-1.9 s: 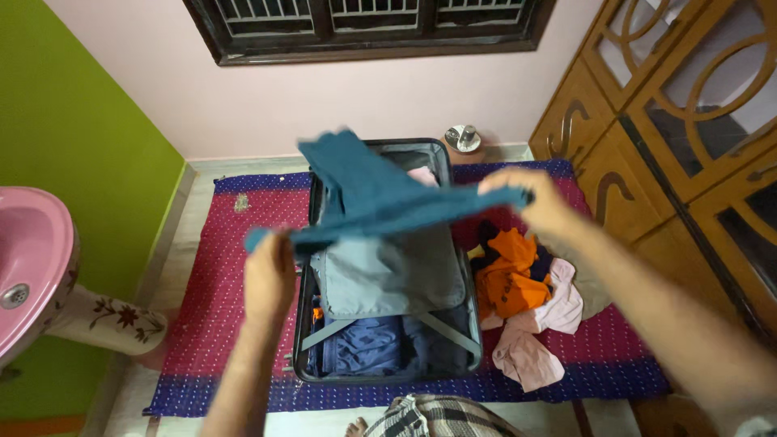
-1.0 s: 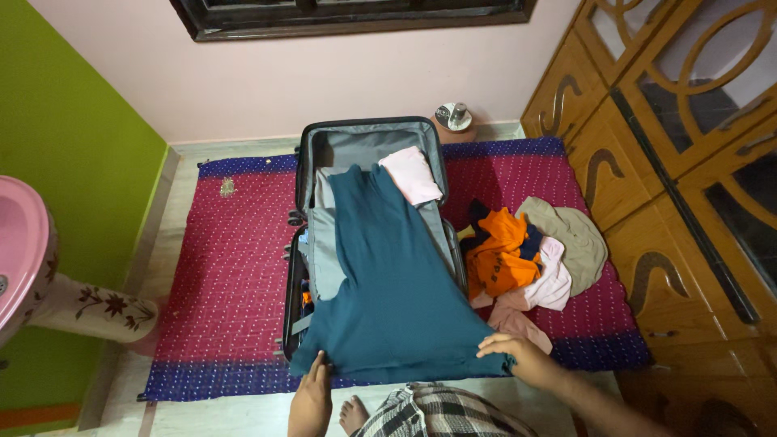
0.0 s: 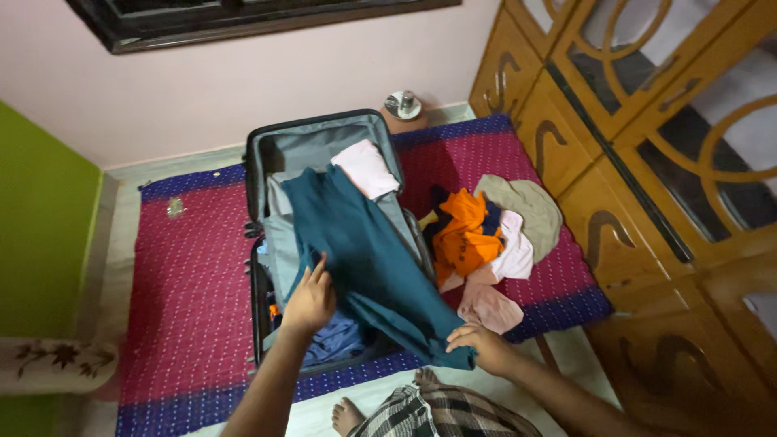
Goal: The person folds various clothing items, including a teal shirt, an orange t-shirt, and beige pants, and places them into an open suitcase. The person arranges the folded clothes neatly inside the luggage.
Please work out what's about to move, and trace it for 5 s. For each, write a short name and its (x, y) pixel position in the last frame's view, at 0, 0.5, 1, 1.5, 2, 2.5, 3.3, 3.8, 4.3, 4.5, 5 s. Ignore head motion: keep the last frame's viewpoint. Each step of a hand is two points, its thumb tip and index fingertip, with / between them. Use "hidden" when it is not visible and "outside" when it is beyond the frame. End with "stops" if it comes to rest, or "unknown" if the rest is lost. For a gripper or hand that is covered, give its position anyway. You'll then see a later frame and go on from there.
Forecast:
teal shirt: (367, 265) (366, 259) (369, 261) (369, 268) (361, 259) (360, 258) (375, 276) (381, 279) (383, 276) (383, 275) (378, 256)
left hand: (331, 289)/(327, 280) (395, 285)/(399, 248) (409, 364)/(402, 305) (398, 357)/(407, 339) (394, 321)/(383, 313) (386, 326)/(359, 315) (383, 358)/(360, 344) (395, 358)/(375, 342) (385, 358)/(389, 343) (391, 344)/(383, 331) (387, 317)/(349, 260)
right hand: (471, 354)/(449, 351) (479, 362)/(452, 356) (482, 368)/(450, 359) (469, 341)/(441, 335) (394, 264)/(389, 248) (417, 324)/(414, 279) (430, 331)/(437, 313) (445, 357)/(428, 324) (441, 350)/(432, 333) (436, 344)/(428, 325) (406, 264)/(408, 255)

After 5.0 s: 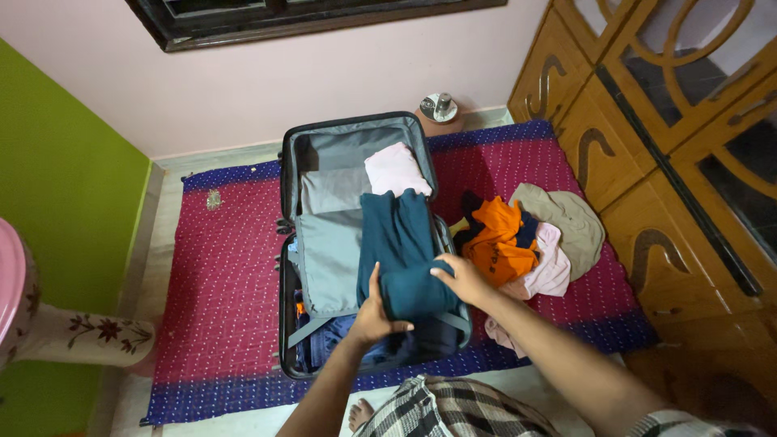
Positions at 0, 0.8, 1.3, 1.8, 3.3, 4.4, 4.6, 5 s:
teal shirt: (404, 261) (404, 267) (410, 278) (411, 277) (423, 300) (418, 272) (419, 277) (428, 290)
left hand: (409, 324)/(375, 263) (392, 304)/(362, 265) (398, 311)/(384, 267) (399, 341)/(398, 316) (409, 359)/(404, 314) (411, 286)/(378, 286) (410, 289)/(401, 292) (414, 305)/(408, 297)
right hand: (432, 271)/(435, 262) (431, 305)/(444, 283) (436, 314)/(455, 285) (442, 340)/(428, 314) (467, 338)/(453, 314) (446, 316)/(452, 286) (450, 311)/(468, 293) (468, 302)/(457, 324)

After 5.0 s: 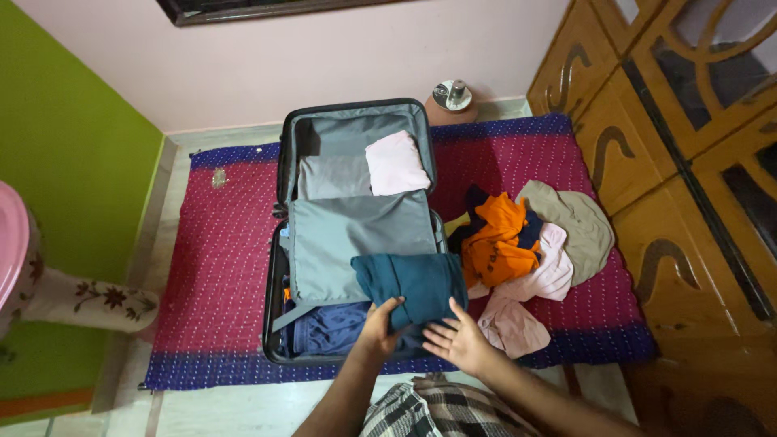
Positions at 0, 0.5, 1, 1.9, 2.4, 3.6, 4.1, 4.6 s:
teal shirt: (413, 286) (414, 304) (407, 303) (348, 198) (338, 137) (350, 139) stops
left hand: (399, 300)/(396, 291) (402, 324)/(391, 308) (390, 325)/(378, 308) (329, 214)/(321, 201) (321, 154)/(313, 143) (352, 235)/(341, 215) (438, 294)/(430, 266) (495, 304)/(494, 278)
right hand: (455, 302)/(444, 321) (461, 298)/(449, 299) (449, 310)/(444, 302) (382, 213)/(383, 205) (368, 150)/(374, 143) (374, 249)/(377, 224) (448, 307)/(445, 282) (505, 314)/(506, 294)

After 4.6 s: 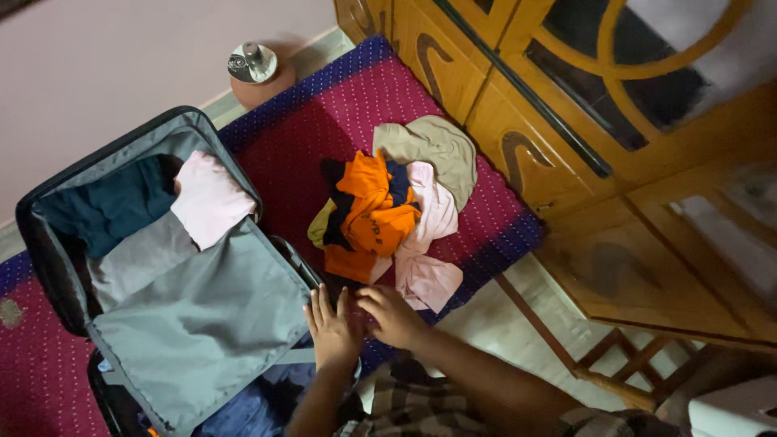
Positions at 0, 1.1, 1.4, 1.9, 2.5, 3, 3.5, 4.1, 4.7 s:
orange t-shirt with navy collar: (370, 212) (360, 194) (362, 239) (329, 298) (232, 334) (142, 399) (109, 425) (157, 403) (176, 419)
left hand: (356, 315)/(343, 288) (382, 251)/(380, 248) (361, 259)/(363, 254) (282, 306)/(291, 286) (131, 406)/(95, 358) outside outside outside outside
right hand: (368, 322)/(358, 303) (387, 233)/(387, 228) (380, 292)/(376, 282) (323, 393)/(324, 363) outside/(157, 400) outside outside outside outside

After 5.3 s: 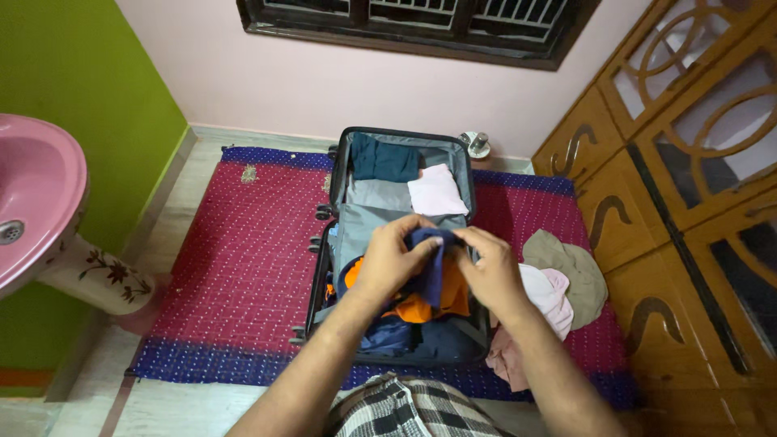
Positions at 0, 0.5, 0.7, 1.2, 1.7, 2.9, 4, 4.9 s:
orange t-shirt with navy collar: (419, 282) (468, 256) (476, 253) (442, 274) (416, 275) (459, 267) (456, 286) (460, 282)
left hand: (437, 243)/(432, 236) (392, 237)/(399, 220) (400, 231)/(407, 231) (401, 196)/(430, 212) (378, 201)/(423, 215) (416, 226)/(415, 216) (443, 245)/(436, 240) (415, 218)/(406, 240)
right hand: (457, 249)/(451, 230) (543, 189)/(525, 191) (566, 183)/(543, 183) (493, 232)/(503, 213) (463, 270)/(440, 273) (517, 228)/(524, 216) (501, 273)/(497, 246) (504, 246)/(515, 242)

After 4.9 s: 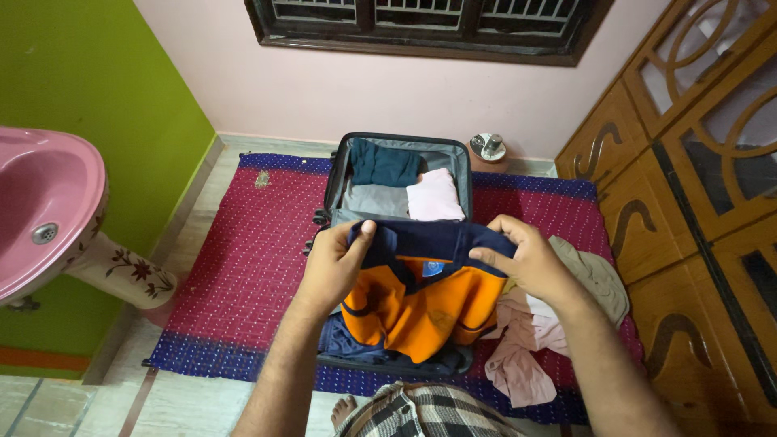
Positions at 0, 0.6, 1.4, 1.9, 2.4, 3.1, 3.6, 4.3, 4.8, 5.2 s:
orange t-shirt with navy collar: (422, 291) (407, 287) (403, 291) (402, 292) (409, 285) (401, 289) (402, 287) (451, 236) (477, 243) (484, 243)
left hand: (372, 226)/(367, 248) (361, 220)/(358, 250) (369, 232)/(353, 256) (362, 231)/(347, 255) (377, 221)/(374, 257) (396, 234)/(406, 202) (397, 235)/(379, 207) (402, 276)/(399, 265) (432, 290)/(433, 283) (478, 359)/(482, 350)
right hand: (472, 254)/(485, 250) (484, 272)/(485, 271) (509, 259)/(493, 259) (459, 261)/(467, 238) (446, 236)/(462, 239) (402, 235)/(418, 190) (409, 221)/(415, 207) (468, 142)/(483, 132) (529, 143)/(543, 134) (553, 132)/(570, 124)

